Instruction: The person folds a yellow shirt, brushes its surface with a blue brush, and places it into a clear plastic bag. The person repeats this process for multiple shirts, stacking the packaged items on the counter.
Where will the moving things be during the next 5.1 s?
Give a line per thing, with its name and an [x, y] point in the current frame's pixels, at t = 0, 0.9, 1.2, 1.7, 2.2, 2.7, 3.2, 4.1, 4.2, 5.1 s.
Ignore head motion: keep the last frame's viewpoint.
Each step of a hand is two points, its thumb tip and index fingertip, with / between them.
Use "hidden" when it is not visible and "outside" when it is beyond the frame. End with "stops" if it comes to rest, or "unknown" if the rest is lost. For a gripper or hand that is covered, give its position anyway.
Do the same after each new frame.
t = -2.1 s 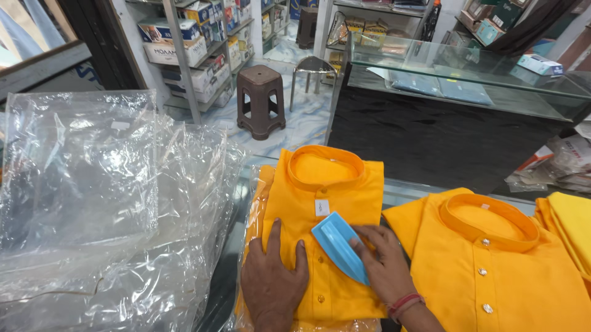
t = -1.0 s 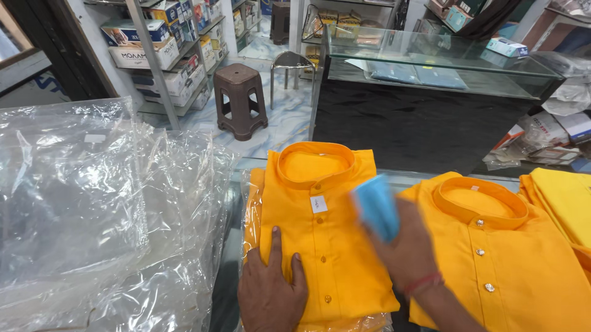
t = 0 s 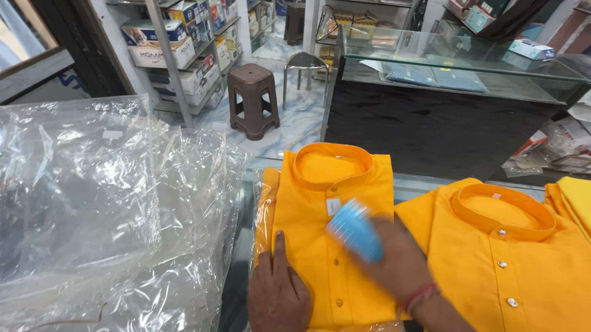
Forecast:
blue scrub brush: [356, 231] [313, 214] [299, 238] [306, 237] [351, 208] [351, 227] [335, 254] [304, 214] [313, 186] [350, 264]
left hand: [290, 270]/[276, 231] [283, 267]/[262, 239] [288, 266]/[267, 239] [286, 262]/[267, 239] [286, 259]/[266, 237] [288, 260]/[269, 237] [288, 260]/[268, 234] [290, 266]/[271, 236] [289, 264]/[272, 238] [286, 260]/[271, 237]
right hand: [348, 249]/[366, 222] [305, 232]/[325, 204] [296, 260]/[302, 241] [302, 238]/[311, 223] [339, 206]/[352, 204] [346, 252]/[353, 210] [336, 268]/[334, 226] [302, 235]/[290, 202] [304, 215]/[299, 182] [345, 285]/[344, 238]

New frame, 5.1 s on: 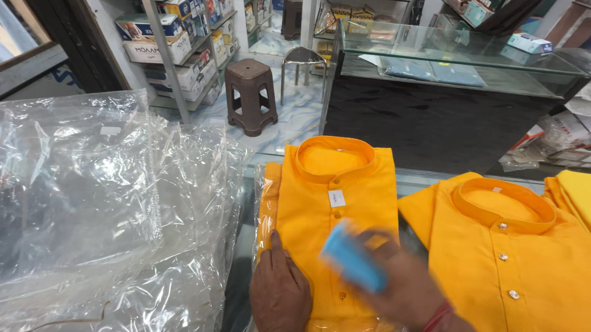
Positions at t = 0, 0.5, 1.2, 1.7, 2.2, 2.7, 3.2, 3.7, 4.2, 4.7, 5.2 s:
blue scrub brush: [353, 259] [341, 233] [334, 237] [339, 226] [330, 208] [308, 252] [342, 263] [395, 219] [411, 200] [350, 214] [300, 221]
left hand: [288, 256]/[272, 232] [288, 257]/[273, 231] [311, 258]/[297, 229] [310, 259]/[294, 232] [292, 268]/[263, 231] [288, 266]/[262, 230] [287, 266]/[268, 230] [300, 251]/[275, 231] [303, 253]/[277, 230] [288, 254]/[270, 227] [287, 260]/[261, 228]
right hand: [348, 280]/[346, 233] [339, 245]/[358, 210] [334, 255]/[341, 215] [340, 245]/[343, 207] [327, 237]/[330, 197] [309, 259]/[312, 210] [342, 286]/[341, 236] [388, 239]/[409, 204] [393, 220]/[425, 188] [347, 241]/[363, 205] [307, 240]/[301, 201]

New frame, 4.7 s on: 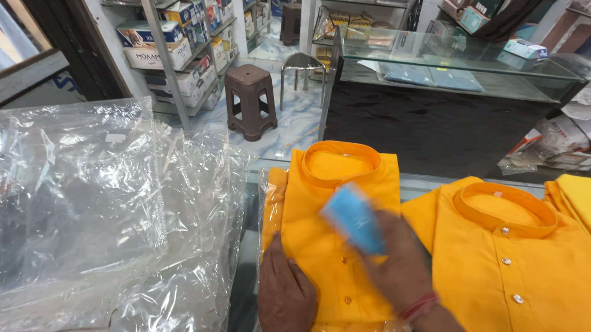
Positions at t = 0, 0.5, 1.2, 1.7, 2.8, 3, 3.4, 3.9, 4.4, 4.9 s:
blue scrub brush: [354, 219] [303, 224] [340, 236] [356, 247] [436, 215] [382, 262] [405, 238] [428, 206] [355, 240] [336, 230]
left hand: [292, 260]/[273, 233] [291, 266]/[265, 233] [293, 265]/[276, 235] [312, 260]/[291, 231] [306, 263]/[288, 235] [302, 262]/[288, 234] [300, 261]/[286, 234] [301, 261]/[286, 235] [296, 265]/[279, 236] [297, 262]/[277, 235]
right hand: [351, 246]/[367, 210] [311, 245]/[305, 206] [351, 257]/[365, 217] [348, 261]/[367, 221] [390, 229]/[412, 196] [356, 268]/[359, 228] [364, 257]/[382, 225] [376, 227]/[399, 193] [334, 261]/[333, 216] [319, 252]/[310, 210]

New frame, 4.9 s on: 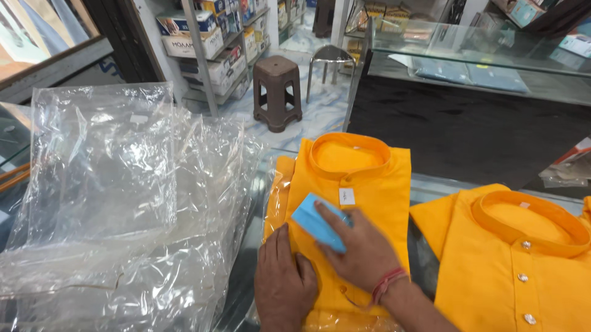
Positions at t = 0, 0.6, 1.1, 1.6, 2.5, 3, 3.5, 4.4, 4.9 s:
blue scrub brush: [321, 222] [316, 183] [314, 257] [380, 249] [431, 253] [431, 253] [431, 253] [417, 226] [388, 211]
folded yellow shirt with white size tag: [346, 222] [346, 222] [346, 222] [346, 222] [355, 213] [358, 180] [358, 167] [331, 221] [328, 218]
left hand: [298, 253]/[282, 225] [297, 257]/[274, 223] [306, 257]/[283, 227] [296, 253]/[281, 226] [291, 233]/[322, 219] [313, 201]/[316, 179] [312, 121]/[300, 119] [382, 247]/[365, 211] [357, 258]/[335, 222]
right hand: [321, 245]/[316, 203] [316, 218]/[313, 178] [331, 271]/[329, 220] [377, 274]/[383, 227] [429, 264]/[407, 231] [416, 208]/[421, 167] [413, 167]/[408, 156] [397, 236]/[400, 218] [383, 218]/[401, 199]

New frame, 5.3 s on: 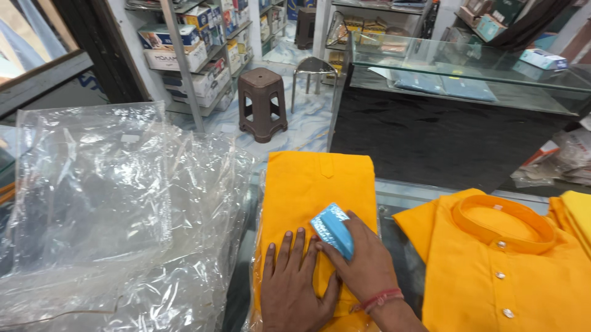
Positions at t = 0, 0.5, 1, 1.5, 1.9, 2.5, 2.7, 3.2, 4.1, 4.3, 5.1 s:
blue scrub brush: [333, 231] [335, 233] [336, 224] [340, 190] [333, 169] [298, 159] [284, 192] [332, 181] [363, 174] [291, 221] [328, 198]
left hand: [335, 274]/[311, 236] [318, 275]/[295, 239] [319, 274]/[297, 238] [319, 274]/[294, 239] [319, 277]/[295, 241] [318, 276]/[294, 240] stops
right hand: [322, 246]/[345, 221] [327, 248]/[349, 223] [330, 240]/[350, 214] [341, 203]/[357, 175] [330, 186]/[346, 161] [306, 183]/[312, 150] [293, 211]/[289, 178] [334, 198]/[343, 164] [355, 194]/[370, 163] [299, 237]/[295, 197] [325, 220]/[334, 184]

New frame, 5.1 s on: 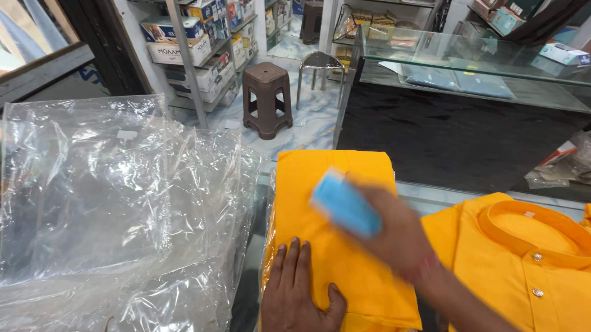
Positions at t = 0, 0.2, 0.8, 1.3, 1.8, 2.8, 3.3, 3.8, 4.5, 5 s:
blue scrub brush: [346, 205] [373, 228] [392, 209] [333, 198] [429, 199] [453, 264] [468, 304] stops
folded yellow shirt with white size tag: [339, 234] [339, 234] [339, 234] [339, 234] [339, 234] [350, 233] [352, 209] [345, 223] [337, 221] [395, 194]
left hand: [329, 285]/[301, 245] [323, 286]/[300, 244] [325, 287]/[300, 245] [324, 284]/[297, 244] [325, 283]/[300, 243] [283, 292]/[305, 254] [328, 260]/[315, 222] [314, 243]/[333, 207] [312, 221]/[315, 212] [344, 214]/[350, 182]
right hand: [339, 227]/[350, 187] [362, 241]/[374, 201] [370, 225]/[393, 190] [320, 214]/[335, 174] [403, 201]/[437, 174] [421, 264]/[405, 238] [416, 221]/[416, 192] [414, 266]/[382, 234] [346, 205]/[344, 215] [419, 189]/[402, 163]

